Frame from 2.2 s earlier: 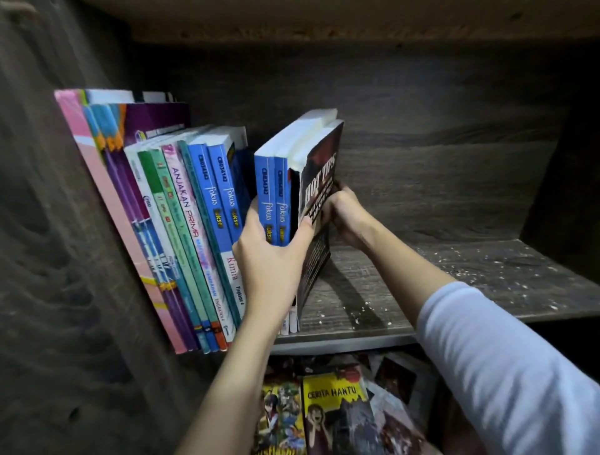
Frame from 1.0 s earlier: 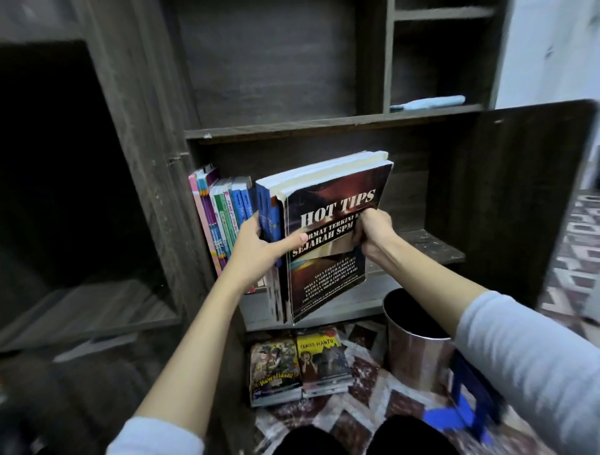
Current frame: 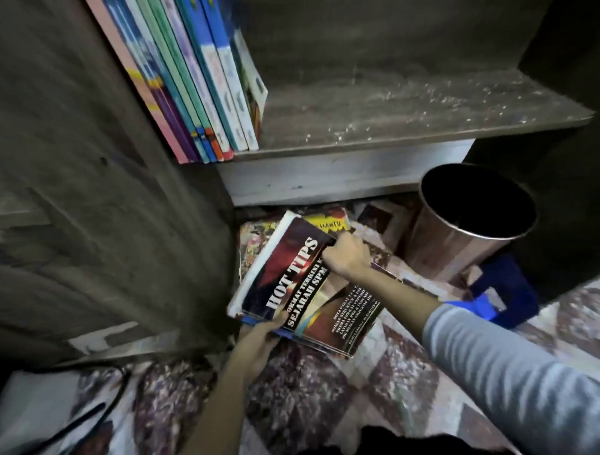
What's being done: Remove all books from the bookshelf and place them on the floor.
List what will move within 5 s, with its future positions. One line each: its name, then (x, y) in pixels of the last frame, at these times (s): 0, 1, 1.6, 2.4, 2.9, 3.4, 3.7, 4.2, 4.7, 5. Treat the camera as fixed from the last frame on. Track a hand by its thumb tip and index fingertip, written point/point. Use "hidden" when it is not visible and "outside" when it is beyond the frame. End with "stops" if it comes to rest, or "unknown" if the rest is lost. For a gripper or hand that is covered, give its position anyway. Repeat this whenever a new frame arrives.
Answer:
stack of books with dark Hot Tips cover: (314, 286) (296, 330) (295, 331) (297, 321) stops
stack of books with blue Fokus Biologi cover: (228, 80) (228, 80) (228, 80) (228, 80) (228, 80) (228, 80) (233, 30) (229, 17) (252, 8) (253, 13)
left hand: (288, 317)/(289, 313) (287, 358)/(286, 362) (280, 357)/(273, 338) (257, 185)/(250, 151) outside outside outside outside outside (255, 24)/outside
right hand: (332, 250)/(329, 250) (287, 294)/(281, 289) (306, 321)/(295, 305) (315, 165)/(302, 154) outside outside outside outside (275, 8)/outside (312, 3)/outside

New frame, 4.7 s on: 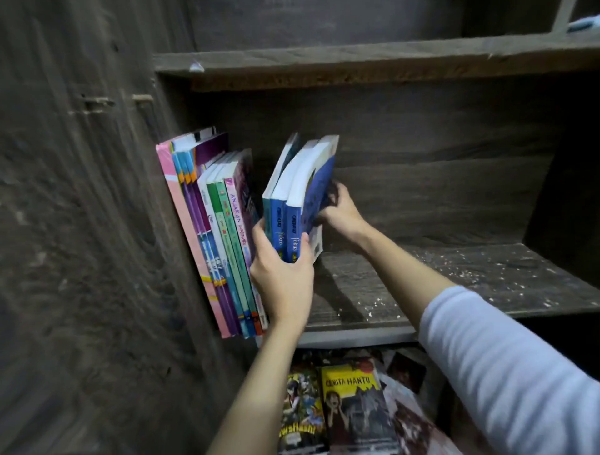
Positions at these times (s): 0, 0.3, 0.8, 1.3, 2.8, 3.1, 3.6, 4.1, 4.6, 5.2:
stack of books with blue Fokus Biologi cover: (298, 216) (302, 233) (402, 293) outside outside outside stops
left hand: (304, 231)/(272, 217) (309, 265)/(269, 244) (408, 343)/(373, 287) outside outside/(423, 447) (416, 413)/(416, 389) (288, 317)/(288, 288) (217, 221)/(196, 164) (222, 230)/(206, 175) (253, 233)/(216, 189)
right hand: (316, 219)/(332, 184) (348, 232)/(331, 215) (475, 300)/(483, 282) outside outside/(488, 454) (482, 418)/(475, 406) (385, 315)/(375, 304) (251, 193)/(237, 158) (225, 192)/(212, 172) (258, 188)/(218, 176)

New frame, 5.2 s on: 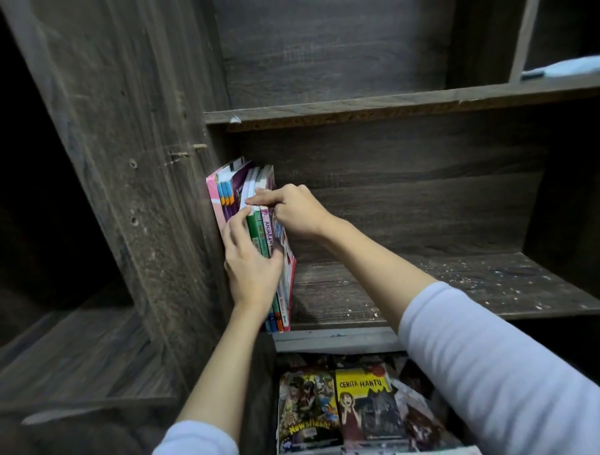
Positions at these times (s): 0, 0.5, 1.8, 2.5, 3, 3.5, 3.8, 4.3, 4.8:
stack of books with pink Anjakan cover: (269, 246) (276, 242) (337, 412) outside outside outside stops
stack of purple and pink notebooks: (227, 206) (227, 206) (227, 206) (227, 206) (227, 206) (227, 206) (227, 206) (240, 233) (250, 227)
left hand: (276, 242)/(249, 209) (264, 270)/(229, 241) outside/(330, 445) outside outside (295, 408)/(303, 407) (267, 312)/(257, 287) (256, 256)/(216, 223) (256, 230)/(230, 227)
right hand: (280, 207)/(249, 198) (292, 237)/(311, 192) (327, 363)/(317, 343) (284, 447)/(282, 435) (304, 445)/(290, 413) (315, 374)/(311, 361) (293, 289)/(284, 267) (243, 203)/(219, 167) (265, 192)/(230, 170)

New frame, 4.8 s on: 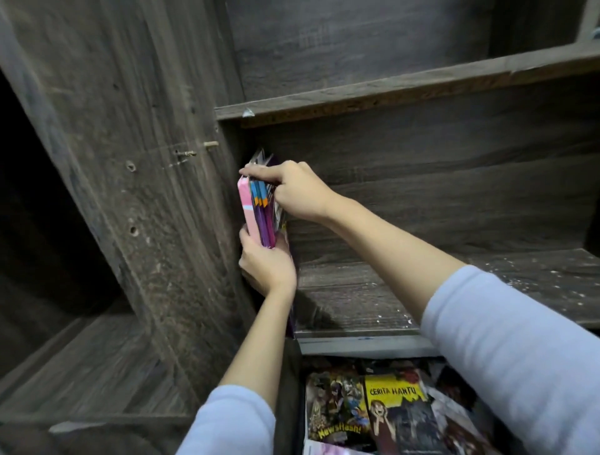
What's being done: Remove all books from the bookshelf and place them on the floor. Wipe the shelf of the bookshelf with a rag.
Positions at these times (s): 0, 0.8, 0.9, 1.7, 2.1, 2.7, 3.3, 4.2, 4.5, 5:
stack of purple and pink notebooks: (267, 230) (289, 231) (290, 243) outside outside outside outside hidden hidden hidden
left hand: (275, 231)/(248, 229) (282, 303)/(269, 291) (285, 310)/(262, 296) outside outside outside outside outside outside outside
right hand: (283, 190)/(245, 168) (296, 218)/(292, 209) (309, 220)/(306, 218) outside outside outside outside outside outside outside

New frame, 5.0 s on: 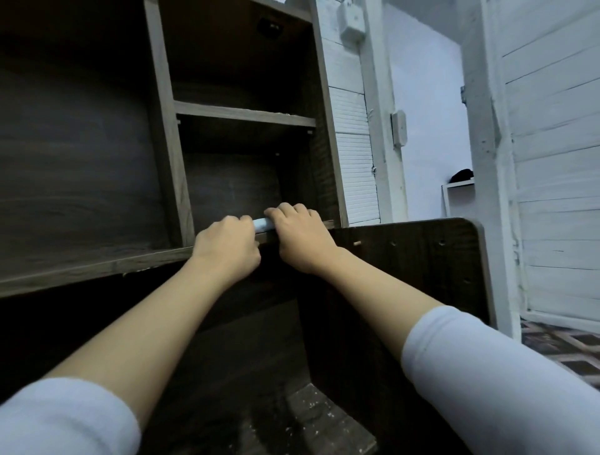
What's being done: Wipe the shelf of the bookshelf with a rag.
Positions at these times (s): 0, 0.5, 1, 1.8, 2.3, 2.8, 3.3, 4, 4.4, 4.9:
light blue rag: (263, 224) (263, 231) (249, 263) outside outside outside outside outside outside outside
left hand: (256, 238)/(248, 221) (240, 242)/(249, 218) (209, 276)/(219, 245) outside outside outside outside outside outside outside
right hand: (280, 236)/(266, 207) (284, 231)/(272, 207) (272, 255)/(261, 231) outside outside outside outside outside outside outside

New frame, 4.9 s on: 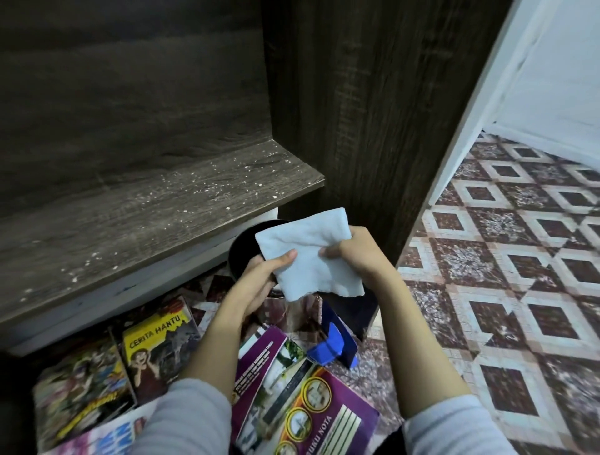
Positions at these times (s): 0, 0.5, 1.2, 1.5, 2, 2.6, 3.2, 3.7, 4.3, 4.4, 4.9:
light blue rag: (309, 255) (301, 250) (305, 261) (305, 256) (302, 267) (309, 290) (314, 277) (305, 264) (311, 258) (312, 259) (313, 241)
shiny metal waste bin: (279, 296) (279, 296) (279, 296) (279, 296) (279, 296) (279, 296) (279, 296) (279, 296) (282, 265) stops
left hand: (298, 256)/(297, 252) (290, 253)/(288, 254) (283, 254)/(285, 241) (287, 260)/(287, 242) (269, 254)/(277, 253) (278, 269)/(297, 267) (289, 272)/(288, 256) (288, 274)/(283, 255) (297, 296)/(294, 294) (294, 295)/(294, 293) (296, 280)/(297, 275)
right hand: (324, 255)/(320, 243) (323, 243)/(332, 224) (325, 261)/(321, 243) (326, 258)/(320, 236) (368, 233)/(331, 226) (300, 294)/(299, 291) (304, 282)/(309, 266) (316, 272)/(300, 253) (327, 263)/(310, 238) (327, 266)/(307, 239) (331, 256)/(317, 221)

